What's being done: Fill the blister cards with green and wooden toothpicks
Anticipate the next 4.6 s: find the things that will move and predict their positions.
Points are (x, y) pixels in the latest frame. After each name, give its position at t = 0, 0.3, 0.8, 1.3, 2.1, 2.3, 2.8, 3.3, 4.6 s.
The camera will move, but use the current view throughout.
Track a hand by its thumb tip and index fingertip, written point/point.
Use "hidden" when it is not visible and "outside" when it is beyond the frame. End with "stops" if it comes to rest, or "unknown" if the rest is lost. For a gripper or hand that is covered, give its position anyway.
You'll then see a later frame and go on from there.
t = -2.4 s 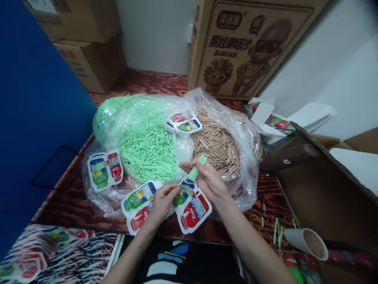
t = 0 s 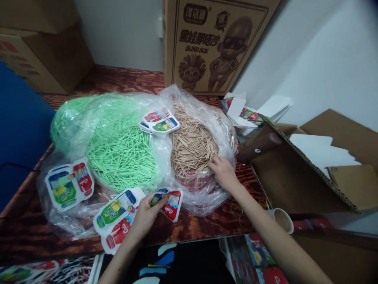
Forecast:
soda-print blister pouch: (167, 202) (182, 209) (197, 200) (195, 201) (193, 202) (194, 202) (193, 202) (194, 202) (194, 189)
bunch of wooden toothpicks: hidden hidden hidden hidden hidden hidden hidden (202, 165) (192, 176)
left hand: (168, 198)/(166, 201) (183, 202)/(185, 204) (197, 193)/(201, 193) (198, 194)/(200, 192) (198, 195)/(200, 195) (198, 195)/(200, 195) (198, 196)/(200, 195) (198, 196)/(199, 194) (182, 189)/(193, 189)
right hand: (213, 166)/(209, 167) (212, 168)/(208, 169) (211, 173)/(207, 173) (209, 169)/(208, 170) (208, 167)/(208, 169) (207, 167)/(203, 165) (205, 167)/(205, 168) (203, 167)/(202, 168) (181, 182)/(182, 184)

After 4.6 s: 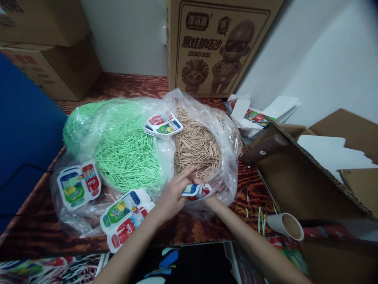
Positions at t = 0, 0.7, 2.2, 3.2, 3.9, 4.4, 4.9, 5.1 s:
soda-print blister pouch: (196, 191) (158, 189) (167, 188) (174, 194) (163, 197) (166, 197) stops
bunch of wooden toothpicks: (195, 178) (195, 183) (194, 184) (189, 171) hidden hidden hidden hidden
left hand: (184, 191)/(196, 191) (161, 185)/(158, 181) (168, 190)/(167, 189) (174, 194)/(174, 194) (164, 199)/(163, 198) (165, 199)/(166, 200) stops
right hand: (184, 184)/(184, 186) (191, 182)/(189, 184) (190, 183)/(187, 186) (189, 163)/(187, 168) (196, 177)/(192, 179) (198, 173)/(198, 170) (184, 184)/(184, 183) (183, 184)/(182, 184)

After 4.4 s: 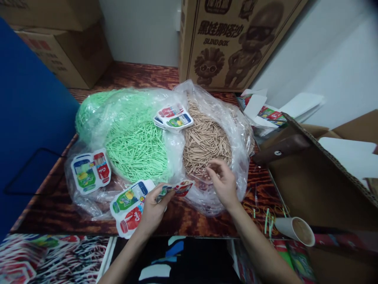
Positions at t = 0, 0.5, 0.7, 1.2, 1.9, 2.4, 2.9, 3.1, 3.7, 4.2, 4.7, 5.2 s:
soda-print blister pouch: (175, 190) (175, 192) (175, 192) (167, 195) (81, 171) stops
bunch of green toothpicks: hidden hidden hidden hidden hidden hidden hidden hidden (155, 159) (157, 166) (158, 172) (161, 182)
left hand: (174, 192)/(174, 193) (175, 192)/(175, 196) (174, 192)/(174, 194) (168, 190)/(170, 192) (75, 168)/(56, 165) (136, 193)/(131, 186) (135, 193)/(133, 188) (131, 190)/(131, 186) (150, 154)/(148, 152) (147, 156)/(145, 152) (149, 158)/(152, 152) (141, 174)/(144, 170)
right hand: (208, 169)/(209, 166) (194, 179)/(195, 178) (194, 179)/(193, 179) (179, 194)/(176, 193) (208, 179)/(205, 182) (159, 167)/(158, 169) (157, 162)/(156, 161) (156, 153)/(157, 157) (152, 155)/(156, 159) (149, 161)/(156, 162) (153, 174)/(159, 175) (154, 182)/(155, 183)

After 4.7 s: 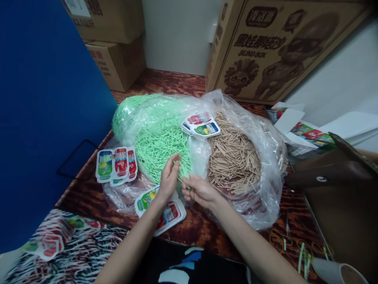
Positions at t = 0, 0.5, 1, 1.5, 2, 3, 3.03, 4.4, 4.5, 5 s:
soda-print blister pouch: (159, 210) (159, 210) (161, 210) (163, 211) (162, 205) (150, 199) (149, 199) (205, 203) stops
bunch of green toothpicks: (185, 178) (187, 188) (190, 197) (197, 210) (197, 208) (197, 207) (197, 207) (202, 182) hidden hidden
left hand: (177, 163)/(180, 156) (168, 177)/(170, 173) (158, 197)/(157, 189) (155, 192)/(152, 194) (151, 191)/(151, 192) (144, 183)/(140, 183) (144, 183)/(140, 183) (191, 186)/(194, 187) (192, 185)/(194, 187) (197, 209)/(196, 205)
right hand: (181, 179)/(184, 180) (182, 188)/(180, 189) (187, 200)/(185, 201) (193, 210)/(189, 214) (193, 208)/(188, 212) (192, 207)/(188, 211) (192, 207)/(188, 211) (207, 185)/(202, 175) (208, 190)/(202, 182) (208, 198)/(204, 195)

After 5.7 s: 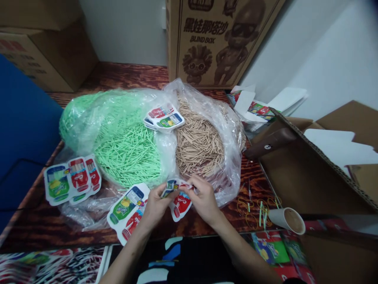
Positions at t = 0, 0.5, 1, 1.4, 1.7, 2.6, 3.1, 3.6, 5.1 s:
soda-print blister pouch: (178, 196) (174, 196) (171, 197) (173, 198) (173, 198) (176, 200) (177, 201) (176, 201) (178, 205)
bunch of wooden toothpicks: hidden hidden hidden hidden hidden (208, 157) (208, 161) (201, 169) (195, 178)
left hand: (178, 191)/(178, 191) (174, 192)/(174, 191) (171, 191)/(171, 190) (173, 192)/(171, 193) (173, 192)/(172, 193) (175, 195)/(174, 194) (177, 195)/(175, 196) (175, 194)/(174, 194) (178, 200)/(177, 205)
right hand: (182, 185)/(188, 194) (201, 171)/(200, 175) (215, 170)/(209, 167) (209, 167)/(207, 167) (208, 164)/(207, 166) (205, 157)/(205, 157) (204, 162)/(203, 161) (198, 167)/(196, 169) (189, 175)/(185, 177)

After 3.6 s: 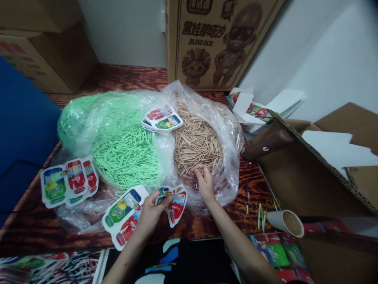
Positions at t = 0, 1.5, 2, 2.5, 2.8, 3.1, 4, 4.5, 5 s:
bunch of wooden toothpicks: (199, 171) (193, 179) (194, 178) (206, 166) (214, 160) (201, 176) (197, 178) (195, 180) (193, 181)
left hand: (172, 196)/(172, 196) (175, 202)/(175, 208) (171, 200)/(171, 204) (173, 200)/(171, 205) (173, 200)/(171, 203) (174, 200)/(172, 205) (174, 200)/(172, 203) (173, 200)/(172, 203) (172, 197)/(171, 200)
right hand: (196, 169)/(194, 170) (187, 177)/(183, 179) (189, 176)/(185, 177) (203, 164)/(202, 169) (209, 158)/(206, 159) (199, 167)/(199, 167) (194, 175)/(188, 177) (190, 179)/(184, 180) (188, 179)/(181, 180)

